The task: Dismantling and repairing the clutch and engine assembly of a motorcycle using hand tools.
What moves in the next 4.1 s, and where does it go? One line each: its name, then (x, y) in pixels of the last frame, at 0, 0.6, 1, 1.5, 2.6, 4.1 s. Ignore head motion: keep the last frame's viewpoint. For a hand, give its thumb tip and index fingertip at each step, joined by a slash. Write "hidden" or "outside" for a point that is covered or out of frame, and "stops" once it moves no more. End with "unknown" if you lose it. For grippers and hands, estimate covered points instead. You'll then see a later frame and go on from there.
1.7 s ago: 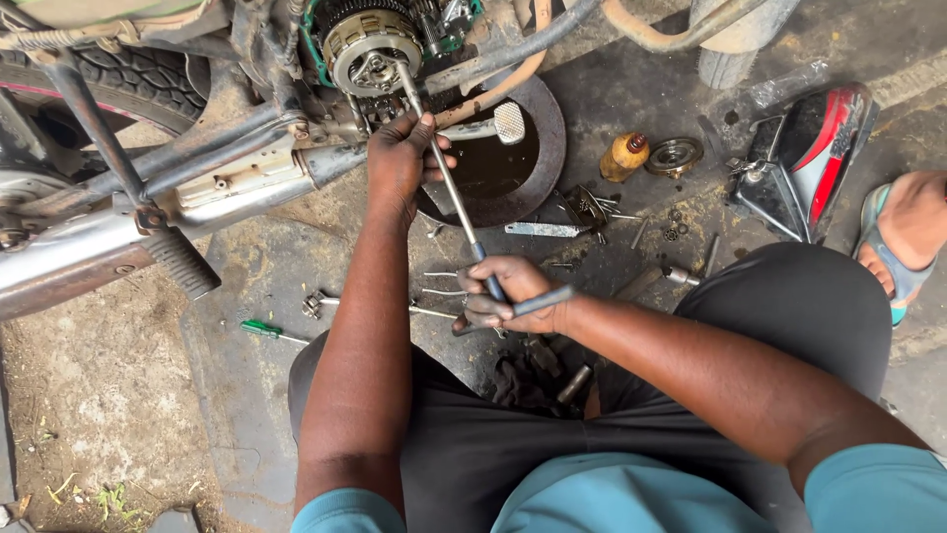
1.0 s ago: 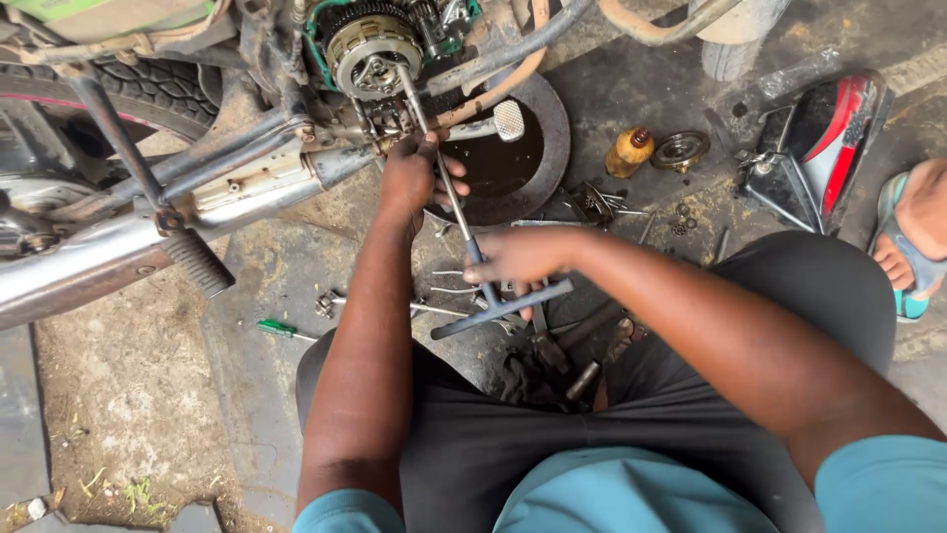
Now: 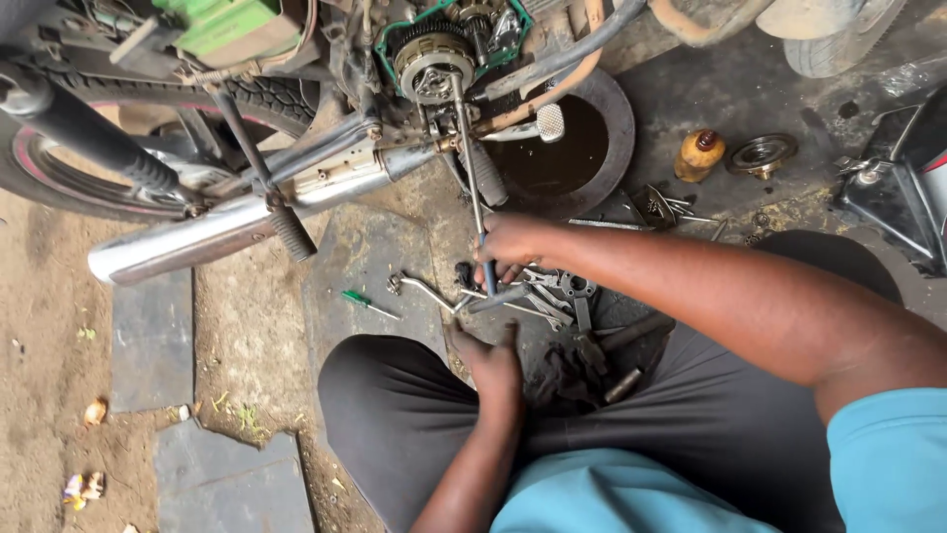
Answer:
T-handle socket wrench: (475, 200) (479, 191) (474, 187) (466, 187) (457, 175) (463, 198)
left hand: (491, 311)/(473, 311) (482, 297)/(512, 295) (474, 299)/(513, 299) (486, 306)/(508, 296) (510, 285)/(468, 266) (418, 175)/(423, 165)
right hand: (477, 254)/(478, 249) (477, 239)/(479, 226) (475, 232)/(474, 222) (468, 241)/(469, 233) (454, 238)/(456, 223) (479, 241)/(468, 232)

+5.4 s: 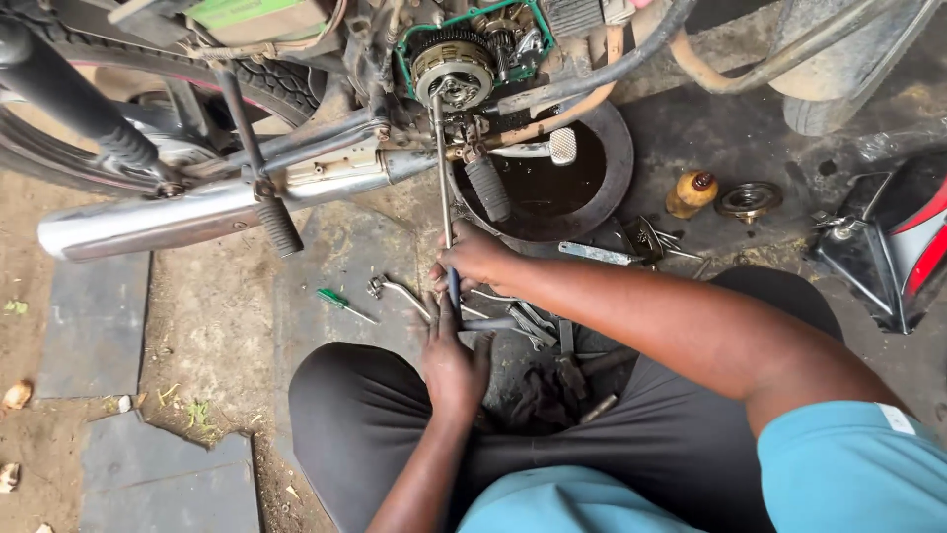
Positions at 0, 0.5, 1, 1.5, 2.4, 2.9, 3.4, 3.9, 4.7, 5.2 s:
T-handle socket wrench: (445, 215) (440, 218) (455, 225) (458, 231) (474, 223) (469, 227) (467, 225) (453, 219) (449, 231) (461, 222)
left hand: (493, 332)/(437, 291) (462, 328)/(429, 318) (447, 335)/(495, 330) (507, 340)/(485, 348) (362, 264)/(377, 254) (393, 271)/(408, 269) (388, 275)/(402, 269) (508, 355)/(469, 302) (443, 325)/(488, 353) (381, 246)/(398, 239)
right hand: (441, 257)/(440, 244) (439, 274)/(440, 247) (447, 274)/(446, 241) (459, 273)/(459, 231) (477, 266)/(473, 260) (474, 273)/(470, 263) (473, 264)/(468, 258) (451, 264)/(458, 250) (450, 286)/(444, 277) (457, 273)/(463, 270)

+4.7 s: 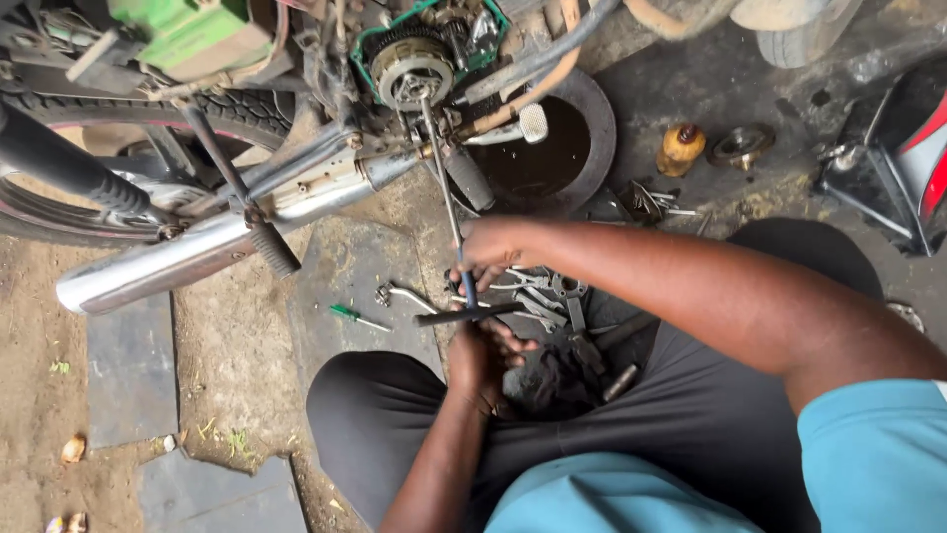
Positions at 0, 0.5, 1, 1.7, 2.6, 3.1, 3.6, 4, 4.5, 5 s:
T-handle socket wrench: (450, 212) (461, 201) (462, 204) (462, 191) (460, 192) (456, 194) (459, 191) (455, 192) (447, 194) (441, 190)
left hand: (455, 306)/(502, 329) (383, 231)/(399, 224) (456, 169)/(466, 172) (459, 154)/(467, 164) (443, 156)/(461, 143) (448, 159)/(463, 140) (446, 161)/(453, 153) (448, 159)/(456, 148) (436, 158)/(445, 143) (424, 150)/(438, 140)
right hand: (457, 265)/(451, 258) (462, 252)/(469, 249) (472, 251)/(474, 253) (467, 241)/(456, 236) (468, 255)/(466, 240) (464, 260)/(475, 259) (461, 258)/(471, 251) (464, 257)/(470, 253) (469, 259)/(464, 255) (448, 257)/(461, 255)

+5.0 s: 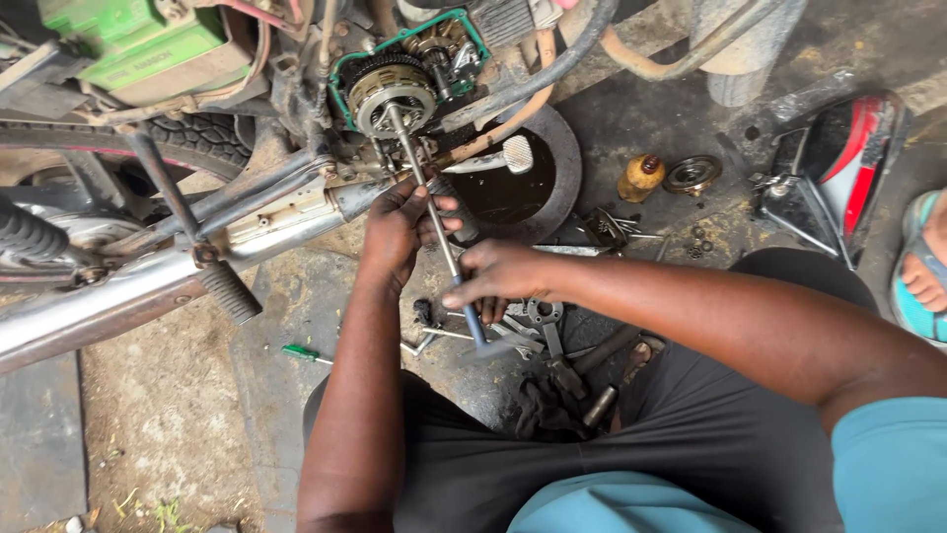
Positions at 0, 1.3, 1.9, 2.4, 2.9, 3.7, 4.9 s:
left hand: (420, 188)/(431, 177) (434, 204)/(438, 192) (420, 194)/(428, 190) (432, 208)/(433, 194) (415, 209)/(421, 180) (418, 206)/(428, 192) (417, 215)/(416, 187)
right hand: (453, 301)/(462, 296) (467, 304)/(461, 302) (453, 303)/(464, 296) (448, 311)/(448, 313) (460, 306)/(449, 299) (460, 310)/(450, 303) (450, 315)/(457, 310)

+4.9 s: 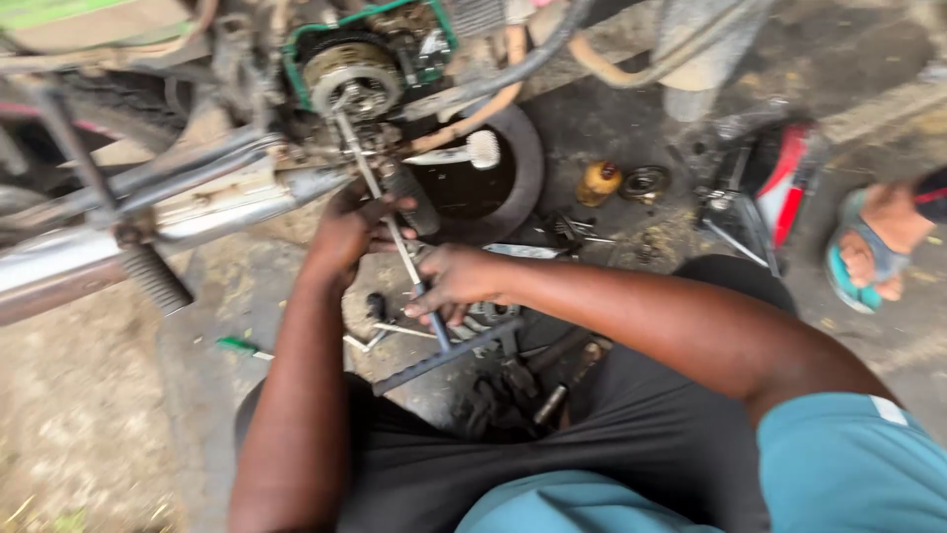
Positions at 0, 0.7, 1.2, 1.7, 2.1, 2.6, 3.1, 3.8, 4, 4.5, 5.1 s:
T-handle socket wrench: (397, 237) (397, 239) (413, 245) (404, 242) (401, 240) (407, 239) (407, 240) (411, 247) (409, 250) (422, 245) (512, 251)
left hand: (382, 203)/(381, 175) (367, 186)/(378, 176) (381, 174)/(387, 166) (373, 173)/(382, 163) (385, 177)/(389, 168) (384, 191)/(374, 155) (398, 202)/(394, 166) (402, 201)/(402, 201) (406, 198)/(405, 198) (377, 165)/(369, 163) (366, 122)/(359, 132)
right hand: (415, 308)/(421, 303) (420, 310)/(417, 305) (430, 304)/(421, 289) (418, 309)/(412, 301) (419, 305)/(407, 294) (422, 314)/(406, 290) (415, 303)/(407, 292) (418, 321)/(429, 316) (421, 323)/(416, 315) (442, 308)/(449, 301) (526, 296)/(523, 303)

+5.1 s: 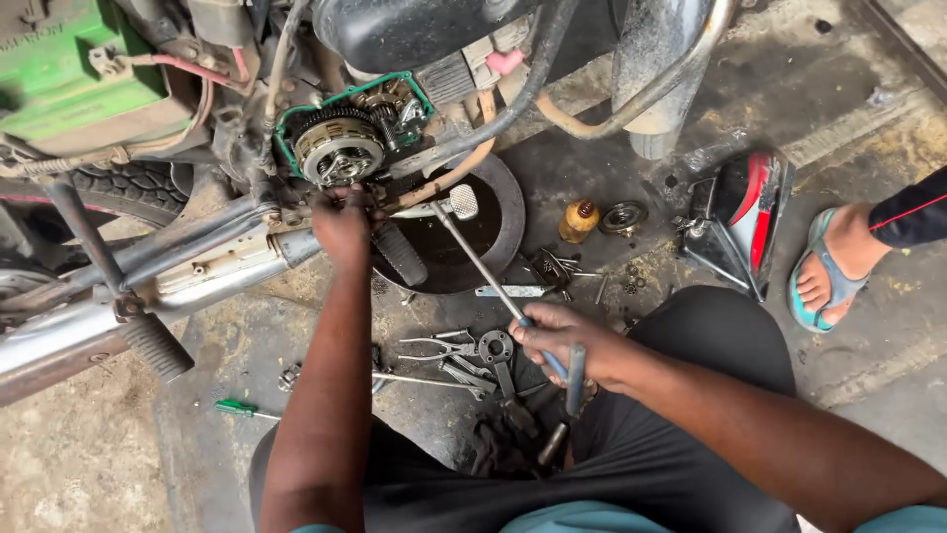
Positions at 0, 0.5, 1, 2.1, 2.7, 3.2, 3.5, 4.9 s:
T-handle socket wrench: (500, 292) (493, 294) (633, 199) (488, 292) (571, 245) (544, 261) stops
left hand: (356, 184)/(350, 194) (362, 179)/(352, 192) (360, 178)/(352, 192) (362, 186)/(350, 204) (362, 194)/(352, 201) (353, 189)/(366, 200) (360, 187)/(352, 198) (356, 180)/(372, 184)
right hand: (517, 333)/(515, 340) (512, 338)/(509, 345) (613, 282)/(596, 273) (532, 363)/(528, 358) (576, 283)/(559, 284) (561, 298)/(546, 297) (561, 295)/(547, 294) (548, 298)/(540, 298)

